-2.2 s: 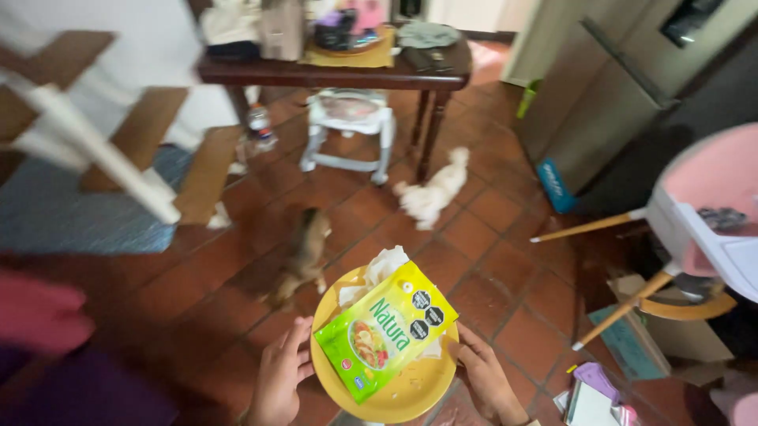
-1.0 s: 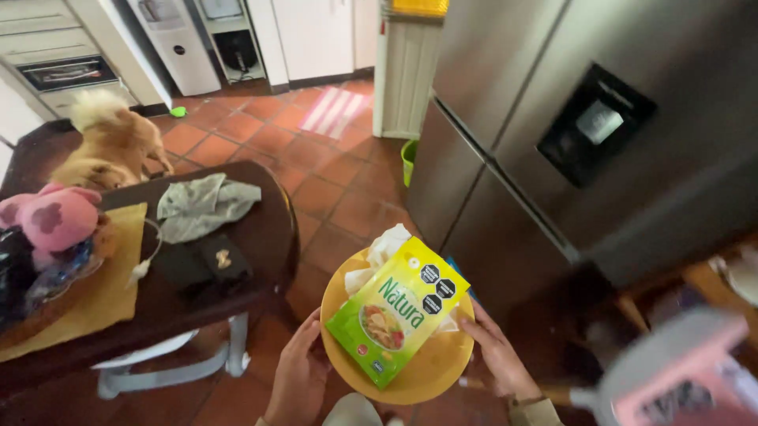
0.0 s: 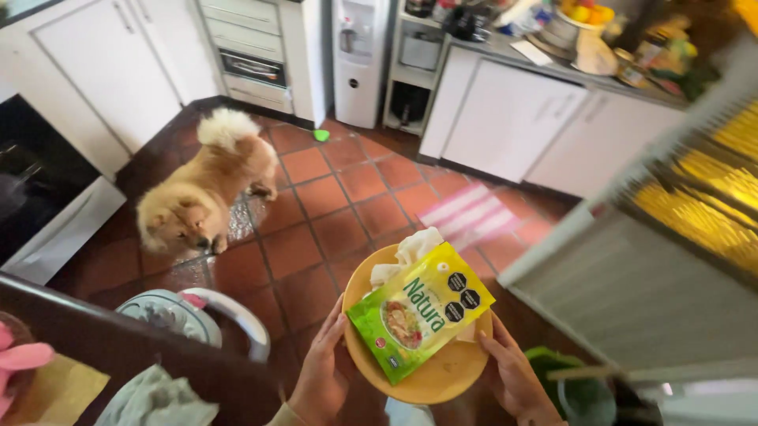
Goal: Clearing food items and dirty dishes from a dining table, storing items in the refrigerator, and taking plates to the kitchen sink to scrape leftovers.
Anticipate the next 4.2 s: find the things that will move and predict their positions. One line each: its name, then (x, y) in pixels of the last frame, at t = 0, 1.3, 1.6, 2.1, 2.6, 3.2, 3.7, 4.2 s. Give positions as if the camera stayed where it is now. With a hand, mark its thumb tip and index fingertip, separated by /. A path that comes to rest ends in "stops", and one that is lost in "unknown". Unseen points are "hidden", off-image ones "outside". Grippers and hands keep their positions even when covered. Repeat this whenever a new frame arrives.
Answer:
yellow plate with crumbs: (418, 325) (243, 15) outside outside (194, 3) (187, 4) (157, 13) (154, 44)
green and yellow Natura pouch with crumpled napkins: (419, 310) (240, 9) outside outside (195, 1) (184, 2) (153, 10) (152, 41)
white cabinet door: (109, 73) (109, 73) (109, 73) (109, 73) (103, 78) (133, 91) (115, 91) (115, 91)
left hand: (342, 319)/(351, 295) (190, 3)/(200, 7) outside outside (145, 25)/(142, 41) (176, 52)/(156, 69) (134, 17)/(118, 35) (165, 52)/(157, 50)
right hand: (482, 334)/(474, 307) (275, 17)/(269, 17) outside outside outside outside outside outside

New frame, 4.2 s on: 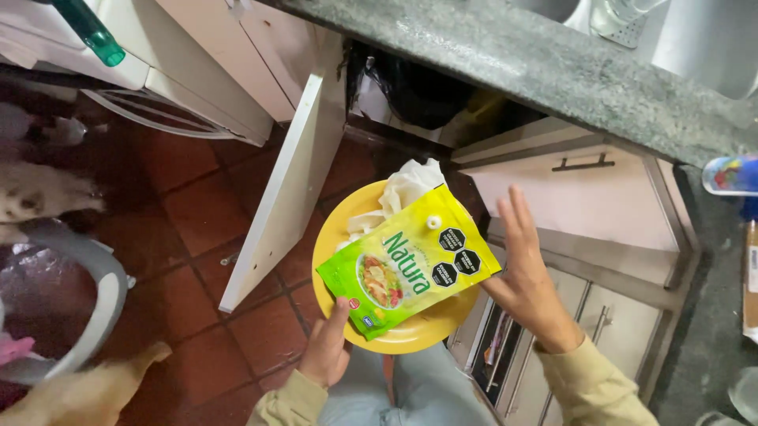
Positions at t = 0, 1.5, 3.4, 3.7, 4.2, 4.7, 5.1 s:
yellow plate with crumbs: (396, 267) (368, 234) (483, 133) (453, 108) outside outside outside
green and yellow Natura pouch with crumpled napkins: (407, 258) (451, 152) hidden hidden hidden hidden hidden
white cabinet door: (288, 183) (288, 183) (416, 239) (543, 230) hidden hidden hidden
left hand: (349, 318)/(357, 295) (319, 264)/(324, 249) (449, 280)/(441, 267) (377, 173)/(410, 159) outside outside outside
right hand: (477, 257)/(510, 193) (469, 163)/(473, 149) (614, 118)/(552, 127) (607, 27)/(529, 58) outside outside outside

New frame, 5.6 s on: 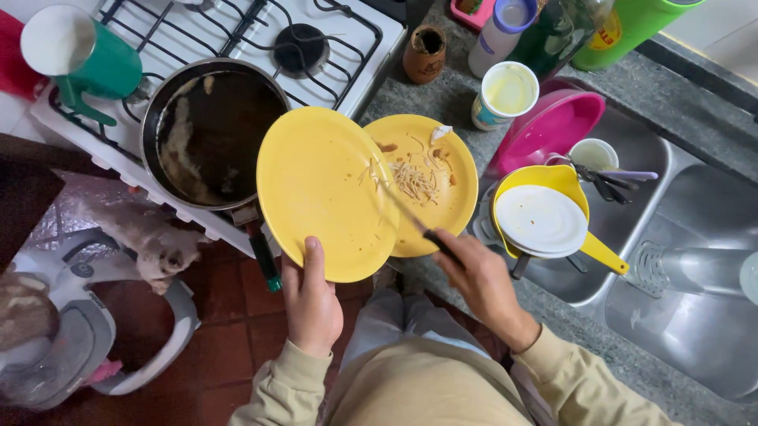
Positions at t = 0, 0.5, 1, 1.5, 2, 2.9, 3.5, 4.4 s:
yellow plate with crumbs: (328, 195) (333, 197) (323, 186) (316, 181) (306, 196) (258, 255) (343, 223) (401, 205)
black-handled knife: (420, 226) (415, 211) (406, 242) (410, 247) (413, 217) (489, 157) (586, 182) (486, 169)
yellow plate with noodle leftovers: (417, 185) (417, 185) (417, 185) (417, 185) (417, 185) (412, 191) (473, 222) (415, 203)
left hand: (307, 244)/(311, 221) (314, 247)/(314, 223) (311, 241)/(311, 218) (308, 235)/(307, 212) (285, 249)/(288, 222) (201, 302)/(221, 279) (295, 256)/(312, 241) (349, 212)/(364, 237)
right hand: (437, 259)/(437, 232) (425, 246)/(427, 218) (433, 269)/(430, 238) (437, 276)/(429, 246) (434, 245)/(434, 220) (469, 206)/(477, 202) (540, 231)/(553, 229) (480, 203)/(482, 199)

